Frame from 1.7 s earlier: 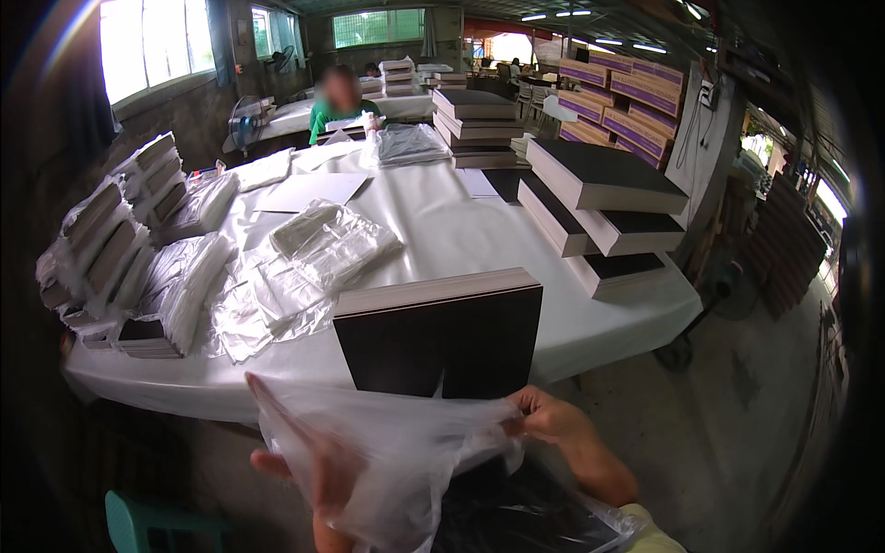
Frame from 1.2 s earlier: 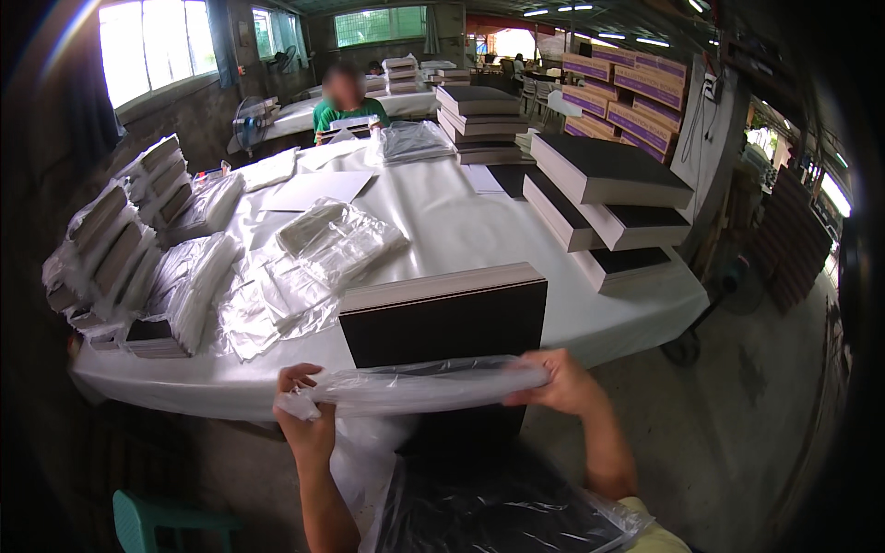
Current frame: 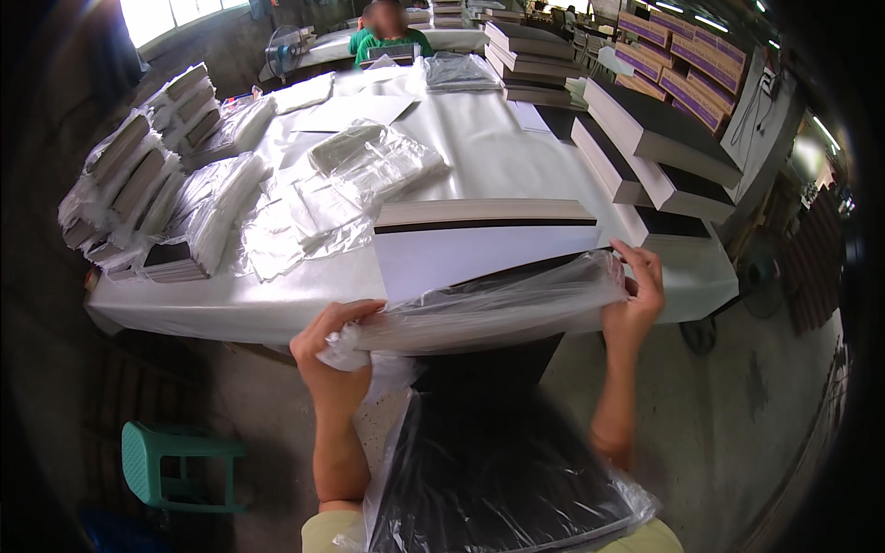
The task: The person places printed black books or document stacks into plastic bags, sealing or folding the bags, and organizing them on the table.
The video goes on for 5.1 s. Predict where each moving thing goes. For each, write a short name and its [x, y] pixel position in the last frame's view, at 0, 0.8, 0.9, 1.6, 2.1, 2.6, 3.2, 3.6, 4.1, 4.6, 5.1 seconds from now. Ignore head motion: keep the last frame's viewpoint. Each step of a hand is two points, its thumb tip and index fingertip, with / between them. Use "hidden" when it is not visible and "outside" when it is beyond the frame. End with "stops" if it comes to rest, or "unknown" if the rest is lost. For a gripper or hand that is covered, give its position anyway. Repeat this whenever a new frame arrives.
bunch of clear plastic bags: [362, 365] [376, 418] [382, 412] [341, 373] [418, 352] [353, 358] [441, 338] [424, 341] [390, 317] [376, 364] [347, 386]
clear plastic bag: [477, 312] [490, 384] [492, 391] [491, 475] stops
black-and-white printed sheet: [481, 332] [490, 389] [491, 395] [489, 471] stops
clear plastic bag: hidden hidden hidden hidden hidden [482, 331] [483, 359] [479, 362] [470, 367] [528, 352] [460, 348]
left hand: [367, 329]/[372, 302] [407, 374]/[416, 363] [408, 382]/[415, 376] [331, 336]/[354, 321] [449, 343]/[449, 314] [301, 313]/[295, 303] [490, 327]/[481, 313] [478, 330]/[458, 332] [359, 297]/[389, 296] [380, 376]/[424, 360] [345, 370]/[356, 322]
right hand: [615, 269]/[622, 241] [569, 375]/[562, 360] [561, 385]/[553, 375] [570, 357]/[569, 345] [466, 331]/[470, 323] [542, 279]/[539, 271] [508, 325]/[512, 321] [510, 321]/[517, 317] [572, 414]/[541, 394] [657, 284]/[620, 253] [574, 344]/[561, 325]

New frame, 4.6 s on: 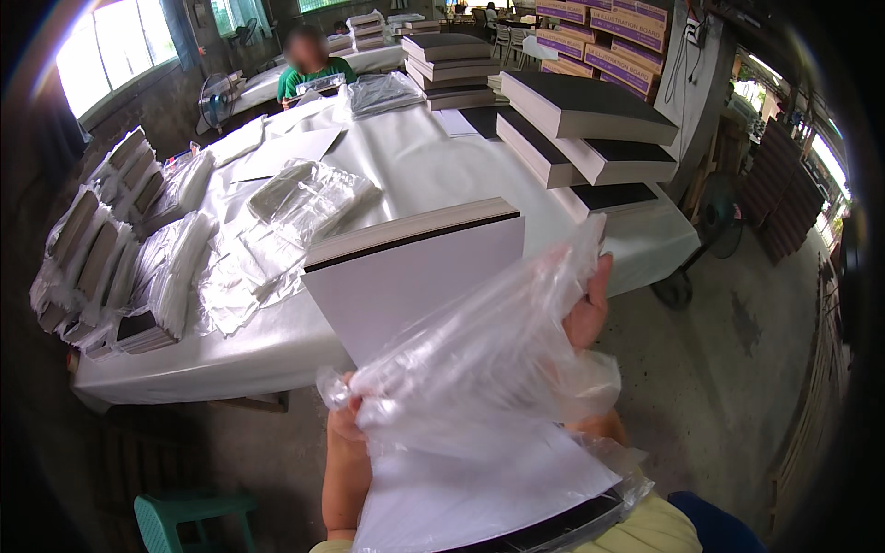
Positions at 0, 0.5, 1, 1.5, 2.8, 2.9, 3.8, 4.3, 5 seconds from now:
bunch of clear plastic bags: [339, 394] [317, 419] [337, 410] [314, 399] [330, 406] [334, 400] [323, 383] [383, 363] [384, 364]
clear plastic bag: [484, 357] [416, 364] [428, 305] [428, 327] [485, 496] stops
black-and-white printed sheet: [422, 297] [422, 297] [422, 297] [423, 353] [479, 490] stops
clear plastic bag: hidden hidden hidden hidden hidden hidden [415, 360] [432, 387] [435, 369]
left hand: [345, 404]/[385, 382] [312, 404]/[314, 356] [320, 320]/[300, 271] [307, 344]/[306, 326] [273, 403]/[305, 327] [311, 390]/[323, 324] [267, 364]/[283, 356] [449, 348]/[424, 303] [424, 351]/[419, 336]
right hand: [609, 261]/[562, 237] [534, 338]/[517, 322] [542, 277]/[546, 252] [568, 273]/[574, 266] [412, 419]/[396, 369] [395, 405]/[386, 366] [455, 306]/[451, 305] [449, 323]/[451, 320] [476, 327]/[469, 334]

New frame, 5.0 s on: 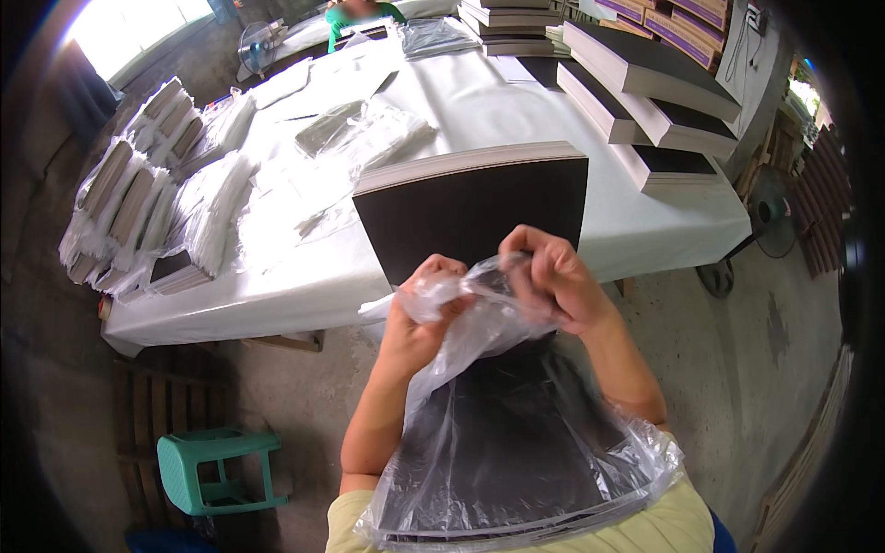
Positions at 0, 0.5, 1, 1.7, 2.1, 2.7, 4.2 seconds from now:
bunch of clear plastic bags: [426, 307] hidden hidden hidden [349, 339] [324, 340] [393, 389]
clear plastic bag: [481, 315] [445, 347] [414, 327] [436, 378] [487, 318] [472, 226] [547, 389]
black-and-white printed sheet: [476, 228] [476, 228] [476, 228] [476, 228] [476, 228] [477, 274] [536, 390]
left hand: [470, 296]/[465, 280] [295, 282]/[318, 261] [269, 346]/[290, 262] [330, 363]/[359, 299] [352, 331]/[384, 309] [357, 257]/[352, 201] [428, 344]/[432, 341]
right hand: [529, 272]/[519, 280] [602, 390]/[589, 389] [580, 317]/[512, 322] [561, 408]/[543, 395] [632, 352]/[581, 278] [574, 196]/[588, 159] [564, 333]/[568, 327]

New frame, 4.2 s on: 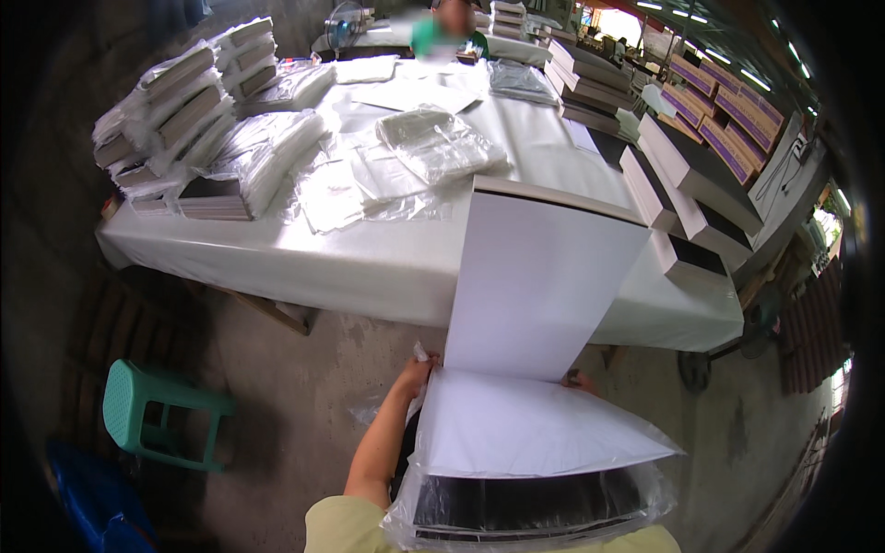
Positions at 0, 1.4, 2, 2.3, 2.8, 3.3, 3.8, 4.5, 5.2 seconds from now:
bunch of clear plastic bags: [387, 390] [556, 291] [529, 296] [506, 287] [477, 257] [518, 274] [510, 278] [414, 313] [412, 331]
clear plastic bag: [532, 429] [580, 437] stops
black-and-white printed sheet: [526, 426] [582, 432] stops
clear plastic bag: hidden hidden [572, 316] [577, 285] [581, 304] [563, 331] [564, 341] [562, 359] [523, 328]
left hand: [435, 357]/[439, 355] [577, 282]/[570, 266] [566, 292]/[538, 287] [559, 285]/[526, 294] [488, 241]/[466, 203] [571, 278]/[550, 281] [540, 275]/[538, 281] [478, 339]/[488, 317] [428, 320]/[426, 287]
right hand: [563, 380]/[567, 377] [589, 272]/[597, 260] [598, 272]/[610, 274] [596, 279]/[598, 278] [599, 280]/[609, 270] [587, 287]/[597, 284] [613, 313]/[590, 309] [639, 418]/[609, 357] [631, 344]/[628, 289]

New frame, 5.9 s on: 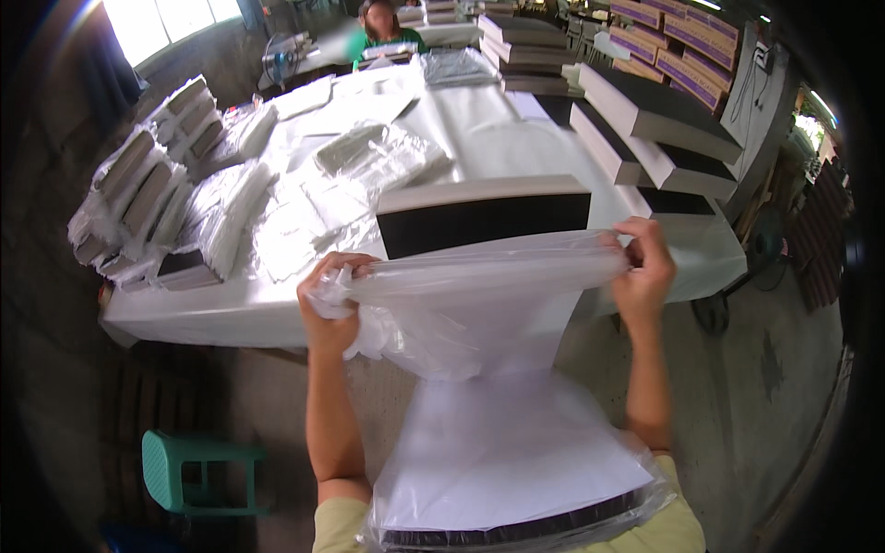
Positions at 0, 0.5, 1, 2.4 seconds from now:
bunch of clear plastic bags: [353, 315] [390, 374] [385, 408] [455, 359]
clear plastic bag: [477, 283] [511, 424] [508, 478] [508, 478]
black-and-white printed sheet: [484, 311] [507, 420] [503, 471] [503, 471]
left hand: [369, 283]/[374, 259] [417, 383]/[417, 371] [395, 378]/[391, 373] [488, 334]/[487, 323]
right hand: [606, 238]/[620, 228] [591, 360]/[581, 343] [568, 370]/[568, 363] [495, 315]/[497, 278]

